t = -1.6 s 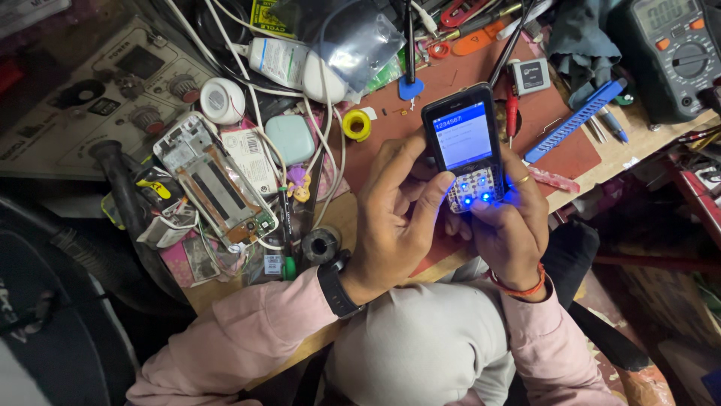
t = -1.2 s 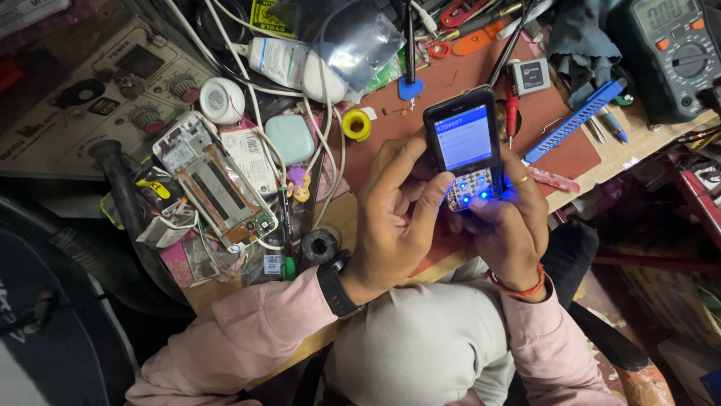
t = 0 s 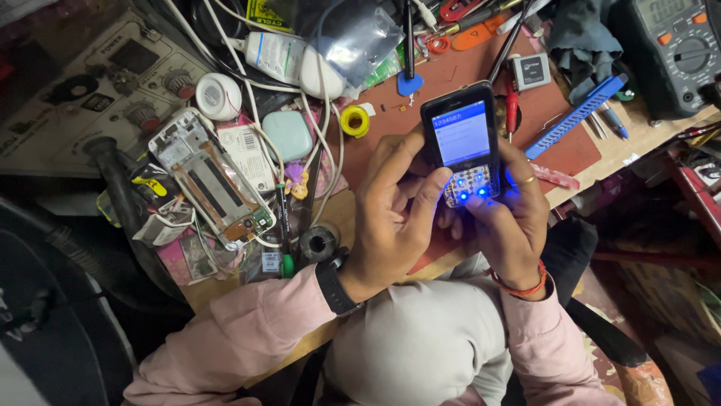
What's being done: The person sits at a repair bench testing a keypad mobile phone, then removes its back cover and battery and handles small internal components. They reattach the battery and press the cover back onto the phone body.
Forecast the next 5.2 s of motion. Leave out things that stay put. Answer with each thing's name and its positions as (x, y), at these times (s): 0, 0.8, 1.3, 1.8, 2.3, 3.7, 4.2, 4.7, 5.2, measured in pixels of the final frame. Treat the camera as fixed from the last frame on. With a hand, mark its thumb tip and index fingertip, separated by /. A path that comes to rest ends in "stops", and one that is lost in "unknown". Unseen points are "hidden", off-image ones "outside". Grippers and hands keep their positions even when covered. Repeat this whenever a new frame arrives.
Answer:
right hand: (476, 199)/(484, 134) (483, 198)/(484, 137) (486, 191)/(482, 140) (485, 192)/(483, 138) (462, 205)/(489, 140) (460, 205)/(486, 133) (466, 207)/(493, 139) (481, 206)/(488, 134) (480, 200)/(486, 135)

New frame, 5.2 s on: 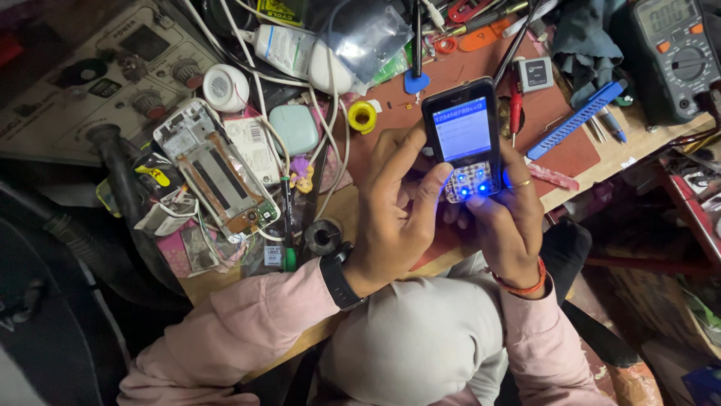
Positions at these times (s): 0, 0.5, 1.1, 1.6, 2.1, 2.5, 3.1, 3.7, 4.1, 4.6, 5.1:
black and gold keypad phone: (464, 141) (462, 140) (464, 141) (474, 152) (480, 159) (479, 156) (428, 150) (433, 161) (453, 171) (444, 167) (600, 258)
black phone battery with white label: hidden hidden hidden hidden hidden hidden hidden (437, 189) (451, 200) hidden hidden
left hand: (445, 170)/(430, 129) (445, 172)/(433, 126) (446, 171)/(433, 122) (451, 181)/(444, 133) (454, 185)/(449, 141) (454, 184)/(448, 134) (407, 160)/(433, 109) (418, 169)/(458, 134) (436, 174)/(479, 139) (411, 158)/(458, 147) (417, 144)/(468, 111)
right hand: (480, 200)/(488, 137) (492, 192)/(496, 160) (496, 200)/(489, 147) (490, 192)/(488, 158) (496, 193)/(490, 165) (495, 192)/(491, 164) (417, 221)/(454, 140) (421, 214)/(462, 163) (464, 201)/(496, 170) (452, 207)/(471, 176) (510, 253)/(607, 220)

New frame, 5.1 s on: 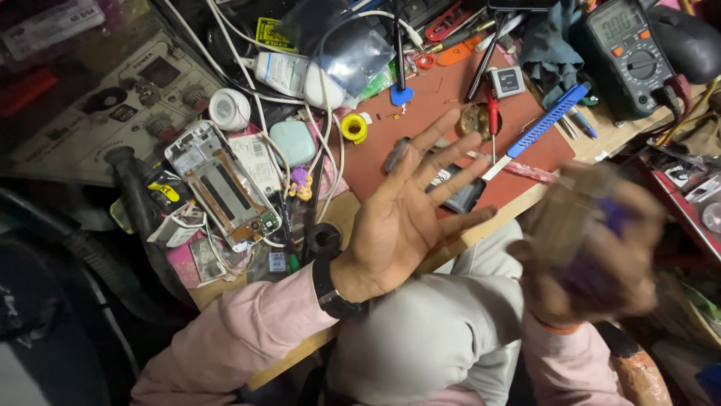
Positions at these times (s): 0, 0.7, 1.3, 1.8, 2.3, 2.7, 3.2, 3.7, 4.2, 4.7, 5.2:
black and gold keypad phone: (575, 231) (438, 213) (452, 130) (432, 139) stops
black phone battery with white label: hidden hidden (411, 192) (436, 205) (491, 209) (481, 215) (471, 219) (463, 214) (465, 217) (468, 233) (470, 249)
left hand: (405, 147)/(451, 116) (418, 138)/(493, 133) (407, 186)/(410, 152) (404, 182)/(448, 162) (477, 239)/(492, 209) (467, 261)/(480, 234) (466, 258)/(469, 239) (457, 255)/(463, 238) (459, 253)/(461, 236) (464, 269)/(463, 257) (461, 275)/(460, 263)
right hand: (499, 240)/(581, 200) (448, 241)/(441, 215) (466, 165)/(457, 124) (431, 236)/(449, 202) (514, 244)/(518, 215) (482, 244)/(508, 224) (475, 247)/(498, 229) (466, 243)/(490, 233) (467, 241)/(489, 232) (488, 260)/(518, 242) (490, 259)/(510, 247)

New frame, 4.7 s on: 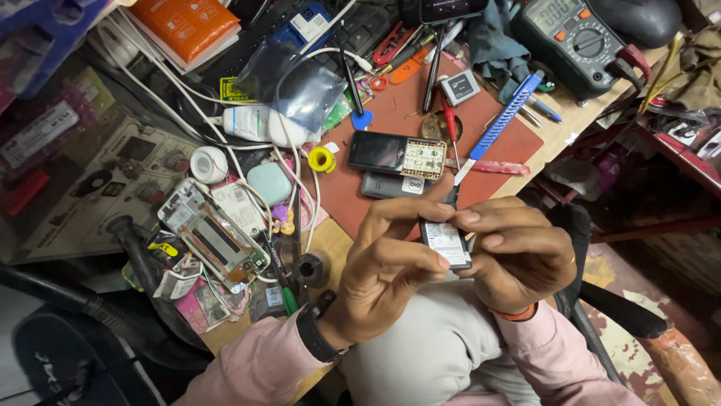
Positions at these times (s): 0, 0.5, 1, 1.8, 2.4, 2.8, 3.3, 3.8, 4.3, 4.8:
black phone battery with white label: (446, 239) (450, 254) (439, 227) (443, 230) (455, 255) (455, 252) (455, 248) (450, 232) (454, 238) (458, 244)
left hand: (446, 275)/(441, 265) (444, 282)/(439, 271) (411, 223)/(409, 216) (429, 234)/(426, 216) (449, 258)/(451, 248) (459, 276)/(457, 263) (444, 257)/(443, 242) (450, 255)/(446, 239) (447, 255)/(451, 247) (444, 250)/(450, 234)
right hand: (473, 262)/(501, 238) (473, 261)/(491, 246) (455, 221)/(477, 189) (463, 229)/(499, 211) (451, 245)/(475, 231) (447, 265)/(467, 247) (456, 258)/(475, 238) (462, 248)/(472, 241) (464, 254)/(474, 247) (466, 257)/(476, 242)

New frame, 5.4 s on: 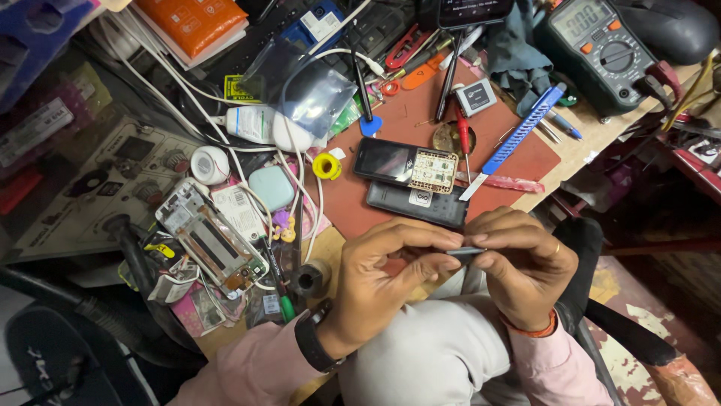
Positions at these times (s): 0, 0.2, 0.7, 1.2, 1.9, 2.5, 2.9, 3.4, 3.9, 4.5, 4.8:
black phone battery with white label: (465, 251) (468, 250) (468, 250) (466, 244) (468, 246) (465, 250) (472, 258) (471, 247) (490, 233) (508, 220) (506, 231)
left hand: (445, 260)/(449, 242) (452, 269)/(452, 240) (452, 262)/(453, 241) (453, 266)/(456, 247) (460, 272)/(459, 253) (470, 287)/(470, 271) (466, 304)/(469, 291) (465, 278)/(478, 268) (460, 277)/(487, 272) (319, 111)/(335, 66) (296, 89)/(308, 66)
right hand: (476, 256)/(483, 242) (482, 252)/(488, 240) (479, 255)/(486, 243) (472, 260)/(486, 247) (474, 265)/(490, 255) (481, 274)/(495, 264) (489, 285)/(521, 271) (489, 269)/(506, 264) (498, 259)/(525, 254) (537, 208)/(532, 195) (529, 215)/(515, 210)

